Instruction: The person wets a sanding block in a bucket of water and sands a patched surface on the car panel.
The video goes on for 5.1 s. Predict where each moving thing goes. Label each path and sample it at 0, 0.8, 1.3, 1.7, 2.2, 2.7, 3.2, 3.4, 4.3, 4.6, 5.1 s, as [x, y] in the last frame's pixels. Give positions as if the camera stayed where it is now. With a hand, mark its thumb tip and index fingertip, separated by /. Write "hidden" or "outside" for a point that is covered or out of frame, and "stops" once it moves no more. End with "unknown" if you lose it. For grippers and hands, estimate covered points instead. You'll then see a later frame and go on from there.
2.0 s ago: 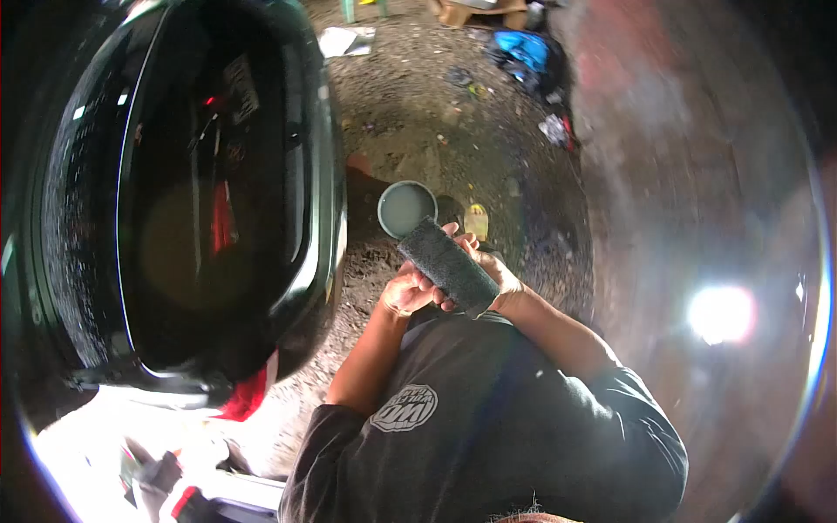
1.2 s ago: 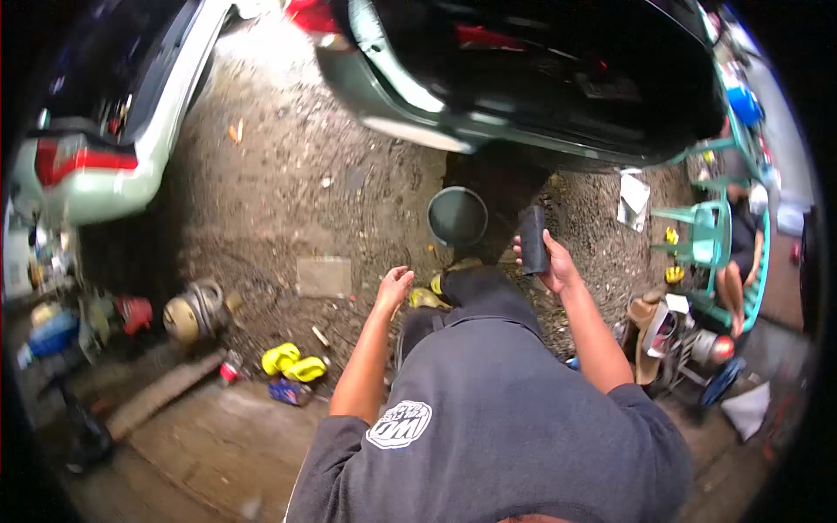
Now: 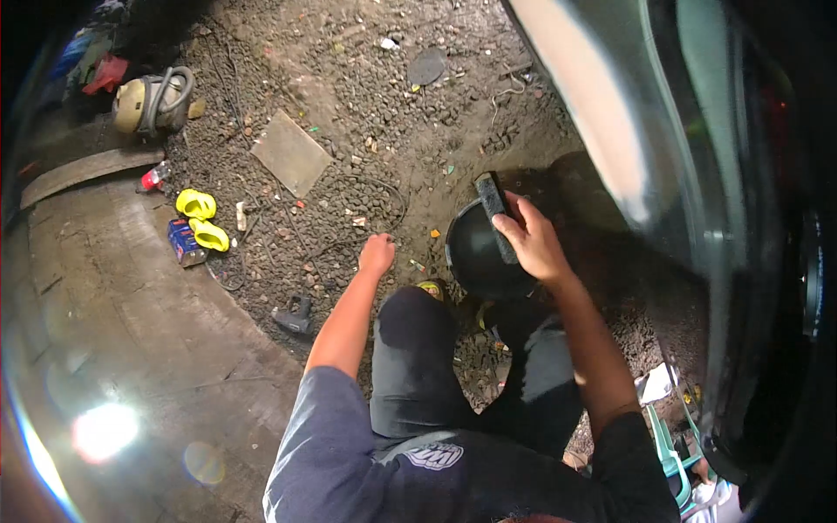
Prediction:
dark sanding block wrapped in sandpaper: [497, 216] [523, 241] [505, 230] [496, 225] [481, 233] [467, 244] [447, 178] [437, 178] [412, 169] [380, 176] [373, 185]
dark gray plastic bucket: [492, 250] [492, 250] [492, 250] [492, 250] [492, 250] [492, 250] [492, 250] [492, 250] [497, 249] [499, 243] [480, 201]
thin black power cord: [396, 220] [388, 219] [297, 259] [289, 235] stops
left hand: [391, 247]/[386, 241] [386, 232]/[384, 229] [277, 273]/[281, 273] [286, 273]/[285, 274] [442, 196]/[473, 189] [427, 225]/[469, 197] [428, 154]/[432, 156] [421, 155]/[426, 156] [385, 149]/[404, 142] [347, 166]/[365, 153] [343, 173]/[358, 161]
right hand: [497, 218]/[504, 201] [524, 261]/[539, 229] [504, 244]/[519, 212] [491, 239]/[506, 204] [500, 218]/[470, 214] [495, 226]/[455, 227] [482, 254]/[492, 250] [480, 252]/[487, 247] [512, 211]/[519, 193] [512, 204]/[514, 189] [495, 155]/[492, 144]

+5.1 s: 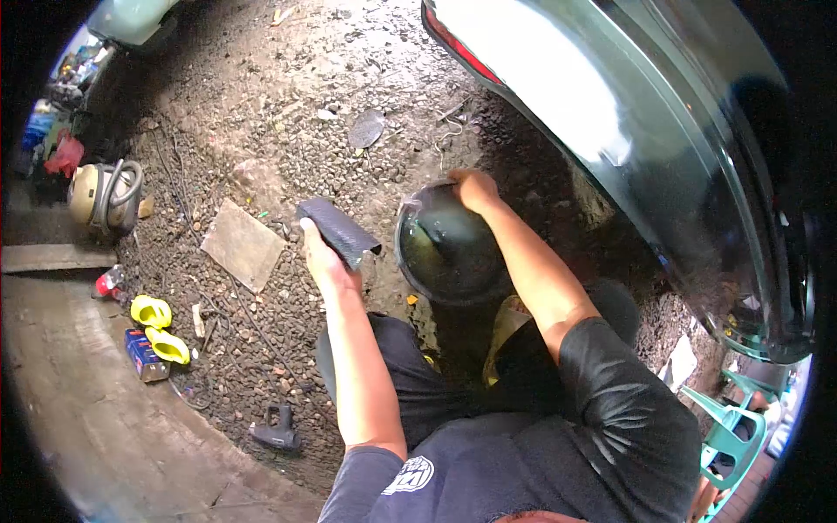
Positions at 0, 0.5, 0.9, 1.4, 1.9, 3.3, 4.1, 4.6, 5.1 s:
dark sanding block wrapped in sandpaper: [339, 231] [392, 221] [405, 217] [417, 202] [425, 201] [619, 96] [603, 79] [614, 85] [614, 91]
dark gray plastic bucket: [452, 242] [465, 222] stops
yellow and black cloth: [421, 245] [433, 238] [443, 232] [471, 224] [487, 215] outside outside stops
left hand: [304, 220]/[318, 208] [369, 196]/[374, 192] [385, 191]/[394, 189] [392, 178]/[414, 175] [401, 179]/[420, 175] [608, 124]/[623, 39] [597, 112]/[624, 48] [611, 121]/[636, 57] [614, 130]/[635, 61]
right hand: [456, 185]/[450, 176] [453, 189]/[464, 173] [442, 236]/[445, 223] [485, 215]/[469, 208] [466, 183]/[467, 174] unknown

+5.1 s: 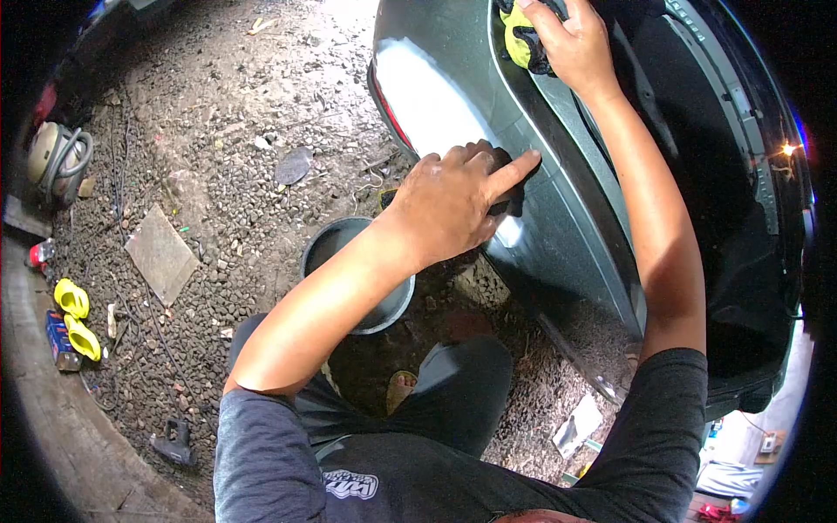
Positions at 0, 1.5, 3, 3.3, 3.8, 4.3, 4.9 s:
dark sanding block wrapped in sandpaper: [505, 183] [401, 82] [455, 130] [476, 173] [391, 74] [409, 116] [431, 129]
yellow and black cloth: [526, 37] [508, 40] [492, 41] [500, 40] [500, 49] [491, 38] [477, 40]
left hand: [496, 220]/[536, 155] [398, 62]/[387, 70] [456, 121]/[427, 119] [471, 152]/[443, 145] [386, 57]/[385, 64] [421, 113]/[404, 112] [432, 120]/[409, 120]
right hand: [538, 3]/outside [493, 35]/[495, 6] [496, 26]/[495, 15] [497, 25]/[500, 11] [482, 26]/[499, 9] [465, 52]/[484, 15] [480, 41]/[476, 29]

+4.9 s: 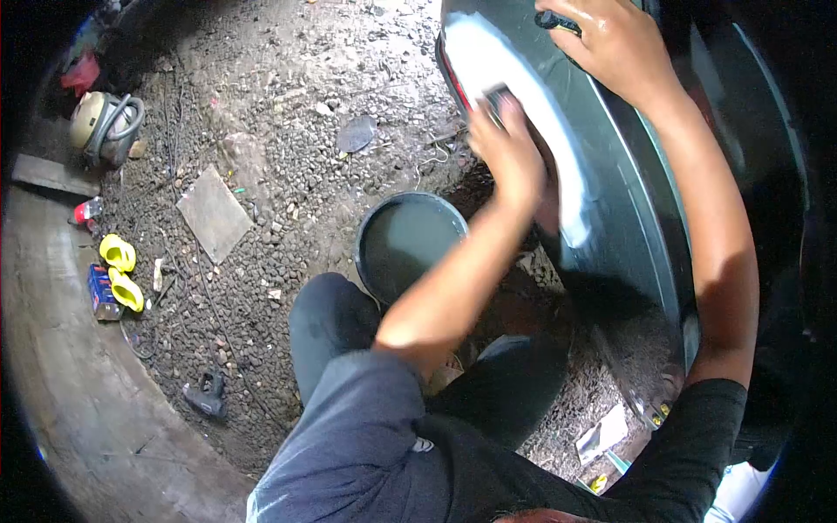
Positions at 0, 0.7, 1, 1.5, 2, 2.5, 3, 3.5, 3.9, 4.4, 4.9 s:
dark sanding block wrapped in sandpaper: [504, 111] [465, 49] [530, 134] [486, 63] [480, 53] [553, 184] [515, 116] [468, 75] [474, 88] [489, 93] [559, 161]
left hand: [505, 102]/[480, 99] [476, 46]/[462, 50] [540, 130]/[507, 113] [507, 70]/[480, 64] [491, 52]/[460, 48] [557, 178]/[521, 150] [526, 116]/[499, 104] [477, 78]/[470, 78] [492, 96]/[474, 93] [505, 96]/[481, 89] [560, 148]/[521, 119]

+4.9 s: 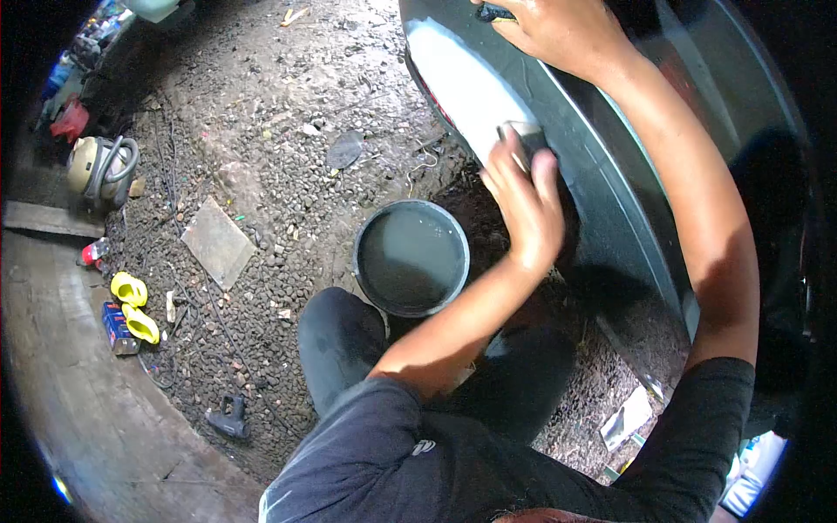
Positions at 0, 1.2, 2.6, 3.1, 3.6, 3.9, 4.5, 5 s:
dark sanding block wrapped in sandpaper: [530, 150] [437, 87] [413, 284] [395, 273] [411, 307] [191, 181] [163, 22] [296, 50]
yellow and black cloth: [496, 13] [497, 13] [525, 97] [432, 282] [370, 245] [196, 183] [155, 23] hidden
left hand: [528, 137]/[486, 115] [446, 87]/[436, 86] [426, 258]/[422, 255] [393, 259]/[400, 261] [409, 273]/[385, 259] [210, 187]/[223, 190] [154, 9]/[161, 36] unknown
right hand: [500, 15]/[493, 1] [500, 16]/outside [445, 128]/[436, 98] [420, 257]/[431, 253] [446, 205]/[402, 230] [153, 196]/[204, 165] [134, 48]/[189, 8] [317, 41]/[322, 59]

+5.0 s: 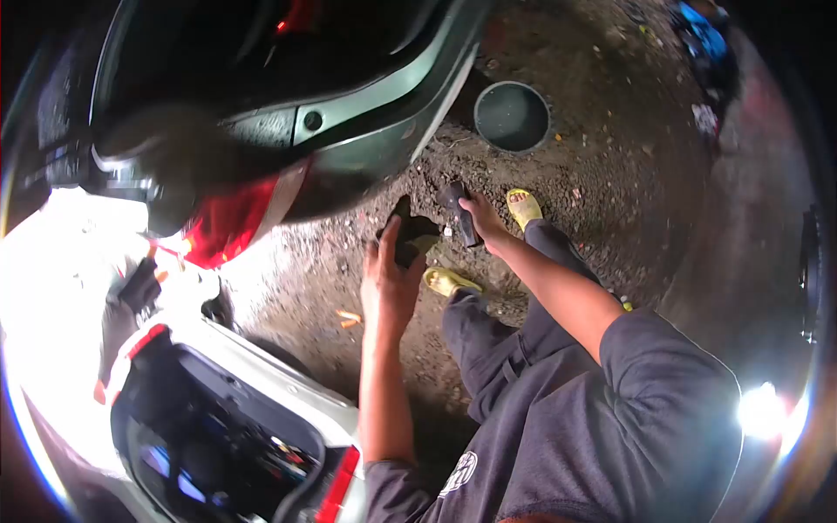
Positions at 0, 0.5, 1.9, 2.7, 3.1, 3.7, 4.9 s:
dark sanding block wrapped in sandpaper: [463, 213] [434, 183] [455, 112] [454, 112] [453, 115] [416, 167] [421, 155]
yellow and black cloth: [411, 235] [410, 155] [416, 152] [412, 153] [417, 160] stops
left hand: [422, 258]/[398, 221] [399, 167]/[423, 150] [410, 151]/[425, 147] [408, 151]/[417, 149] [417, 157]/[424, 156] stops
right hand: [459, 199]/[457, 200] [442, 173]/[448, 162] [450, 117]/[458, 102] [449, 119]/[461, 102] [451, 119]/[461, 102] [417, 165]/[430, 149] [421, 153]/[436, 139]

